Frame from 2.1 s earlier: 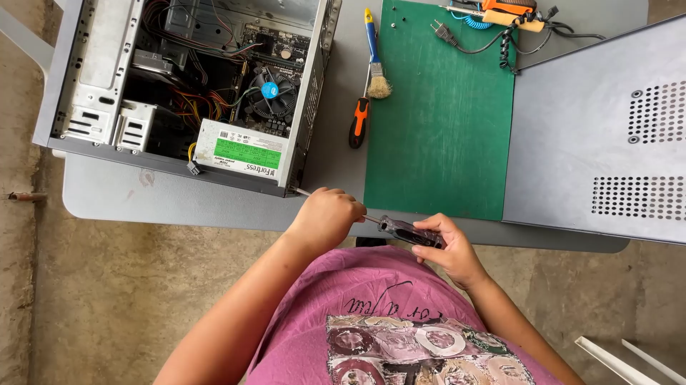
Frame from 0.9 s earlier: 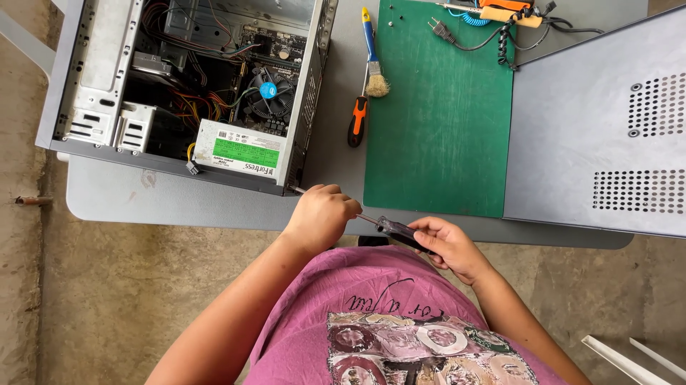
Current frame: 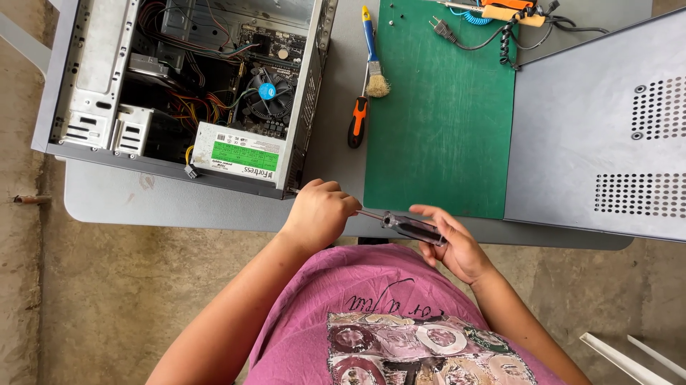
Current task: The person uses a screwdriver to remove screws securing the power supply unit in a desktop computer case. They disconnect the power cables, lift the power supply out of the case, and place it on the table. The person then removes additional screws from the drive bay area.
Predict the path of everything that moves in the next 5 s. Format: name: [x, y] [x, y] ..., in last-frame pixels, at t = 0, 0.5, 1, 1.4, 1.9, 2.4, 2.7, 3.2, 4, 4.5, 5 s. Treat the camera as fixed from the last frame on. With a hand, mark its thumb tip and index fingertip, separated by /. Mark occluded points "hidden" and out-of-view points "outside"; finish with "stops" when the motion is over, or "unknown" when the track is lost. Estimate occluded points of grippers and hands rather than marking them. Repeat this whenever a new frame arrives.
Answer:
long screwdriver with black and clear handle: [386, 219] [385, 218] [385, 219] [384, 220] [404, 213] [425, 181] [445, 180] [454, 179] [372, 187] stops
small silver screw: [288, 191] [288, 191] [288, 191] [288, 191] [334, 154] [383, 114] hidden hidden [396, 26] stops
left hand: [356, 209]/[350, 212] [359, 208]/[351, 212] [358, 212]/[351, 209] [359, 208]/[355, 206] [388, 215]/[388, 180] [377, 108]/[379, 102] [401, 33]/[393, 32] [399, 26]/[389, 22] [348, 166]/[360, 171] [347, 162]/[359, 167] [344, 161]/[357, 167]
right hand: [436, 218]/[413, 208] [429, 218]/[408, 212] [417, 238]/[411, 210] [419, 222]/[407, 219] [442, 221]/[429, 218] [469, 205]/[455, 199] [484, 208]/[469, 203] [491, 208]/[472, 208] [413, 204]/[406, 195] stops

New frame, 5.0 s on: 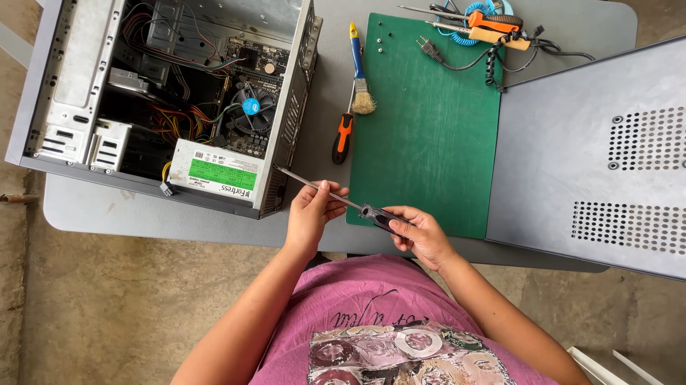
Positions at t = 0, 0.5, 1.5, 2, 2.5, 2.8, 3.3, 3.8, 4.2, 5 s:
long screwdriver with black and clear handle: [348, 203] [349, 203] [351, 199] [351, 197] [357, 196] [361, 190] [361, 187] [361, 184] [361, 186] [355, 197]
left hand: [324, 181]/[337, 187] [325, 181]/[338, 187] [327, 179]/[340, 185] [329, 180]/[341, 187] [215, 137]/[200, 147] [213, 136]/[201, 147] [213, 136]/[202, 148] [213, 136]/[202, 148] [212, 137]/[201, 147] [312, 173]/[327, 180]
right hand: [390, 222]/[384, 212] [389, 222]/[384, 211] [389, 222]/[389, 204] [400, 208]/[388, 201] [396, 215]/[397, 202] [397, 216]/[409, 191] [410, 213]/[415, 210] [427, 189]/[414, 185] [424, 190]/[414, 186] [411, 196]/[402, 192]

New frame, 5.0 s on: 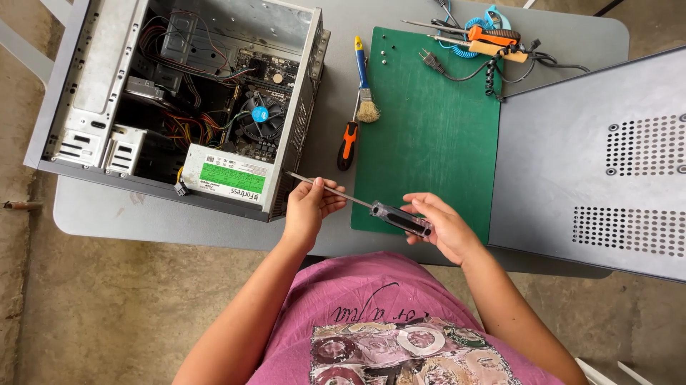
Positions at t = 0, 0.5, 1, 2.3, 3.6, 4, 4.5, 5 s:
long screwdriver with black and clear handle: [361, 202] [363, 194] [363, 195] [363, 196] [422, 175] [421, 176] [451, 170] [449, 171]
left hand: [319, 179]/[334, 185] [316, 173]/[327, 182] [315, 172]/[326, 181] [310, 174]/[319, 176] [322, 152]/[318, 147] [318, 158]/[314, 161] [352, 74]/[351, 79] [365, 69]/[369, 65]
right hand: [415, 201]/[406, 198] [421, 202]/[410, 196] [417, 210]/[408, 198] [417, 213]/[409, 203] [420, 223]/[420, 208] [432, 219]/[426, 207] [447, 215]/[429, 201] [448, 216]/[430, 201]

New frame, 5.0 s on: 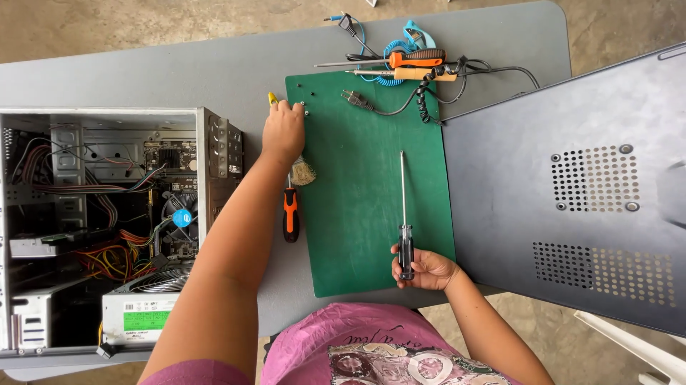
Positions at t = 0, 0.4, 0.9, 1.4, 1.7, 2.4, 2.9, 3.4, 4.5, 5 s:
long screwdriver with black and clear handle: [404, 216] [404, 216] [405, 218] [332, 236] [270, 244] hidden hidden hidden hidden hidden
open desktop computer case: [91, 227] [91, 227] [91, 227] [91, 227] [91, 227] [69, 242] [53, 252] [46, 261] stops
grey power supply with green label: [148, 319] [148, 319] [148, 319] [148, 319] [148, 319] [156, 323] [143, 326] [133, 335] [135, 332] [147, 326]
left hand: [292, 122]/[295, 117] [302, 113]/[299, 113] [301, 121]/[298, 114] [179, 238]/[167, 219] [91, 304]/[70, 287] [122, 332]/[100, 319] [102, 332]/[95, 298] [94, 356]/[73, 309] [91, 323]/[106, 290] [111, 312]/[106, 305]
right hand: [411, 268]/[392, 252] [411, 269]/[392, 252] [411, 271]/[391, 254] [334, 304]/[330, 281] [277, 300]/[285, 280] [199, 302]/[234, 316] [163, 370]/[179, 362] [150, 361]/[172, 368] [164, 360]/[181, 355] [160, 352]/[188, 364]

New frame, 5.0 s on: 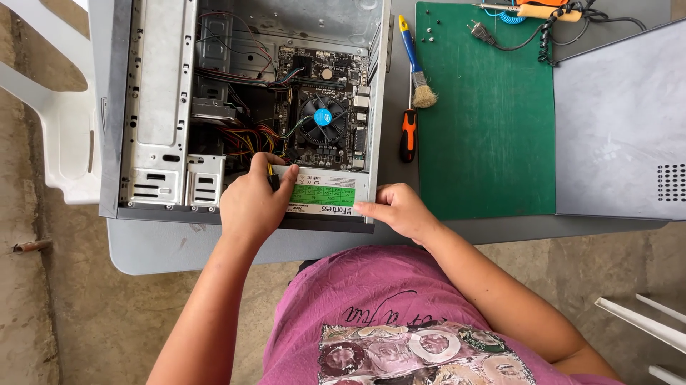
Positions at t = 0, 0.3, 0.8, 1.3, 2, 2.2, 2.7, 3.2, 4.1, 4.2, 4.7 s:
open desktop computer case: [247, 107] [247, 107] [247, 107] [247, 107] [247, 107] [247, 107] [247, 107] [247, 107] [247, 107] [250, 106] [252, 149]
left hand: [296, 168]/[278, 169] [293, 159]/[276, 160] [291, 154]/[264, 162] [309, 184]/[275, 161] [283, 154]/[274, 161] [283, 156]/[272, 163] [284, 155]/[286, 172] [282, 161]/[277, 174] [280, 214]/[243, 171] [278, 218]/[198, 201] [202, 231]/[149, 226]
right hand: [346, 207]/[370, 222] [341, 189]/[353, 205] [349, 193]/[361, 206] [356, 217]/[368, 221] [356, 225]/[359, 207] [353, 217]/[358, 203] [354, 208]/[364, 199] [353, 210]/[363, 202] [392, 211]/[366, 164] [374, 172]/[377, 164] [326, 255]/[342, 257]

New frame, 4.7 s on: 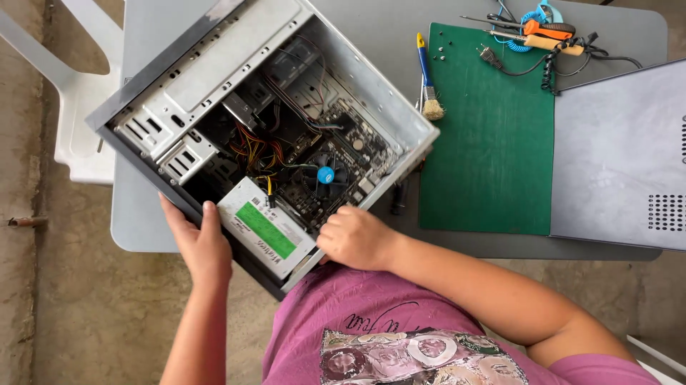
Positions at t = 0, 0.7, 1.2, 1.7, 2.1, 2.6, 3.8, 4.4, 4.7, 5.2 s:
open desktop computer case: [263, 134] [266, 125] [273, 112] [300, 125] [310, 122] [310, 122] [310, 122] [321, 112] [319, 111] [319, 105]
grey power supply with green label: [266, 228] [266, 228] [266, 228] [266, 228] [225, 177] [221, 169] [235, 153] [231, 141] stops
left hand: [205, 207]/[155, 195] [178, 161]/[144, 137] [176, 105]/[145, 76] [221, 130]/[173, 82] [262, 223]/[203, 148] [242, 202]/[215, 138] [211, 203]/[269, 135] [243, 197]/[178, 99] [237, 188]/[184, 115] [205, 183]/[189, 119]
right hand: [322, 244]/[337, 248] [424, 200]/[435, 183] [421, 178]/[415, 169] [304, 136]/[293, 135] [267, 162]/[269, 133] [277, 145]/[276, 142] [278, 157]/[269, 118] [281, 110]/[273, 111] [220, 195]/[215, 124] [228, 188]/[208, 111]

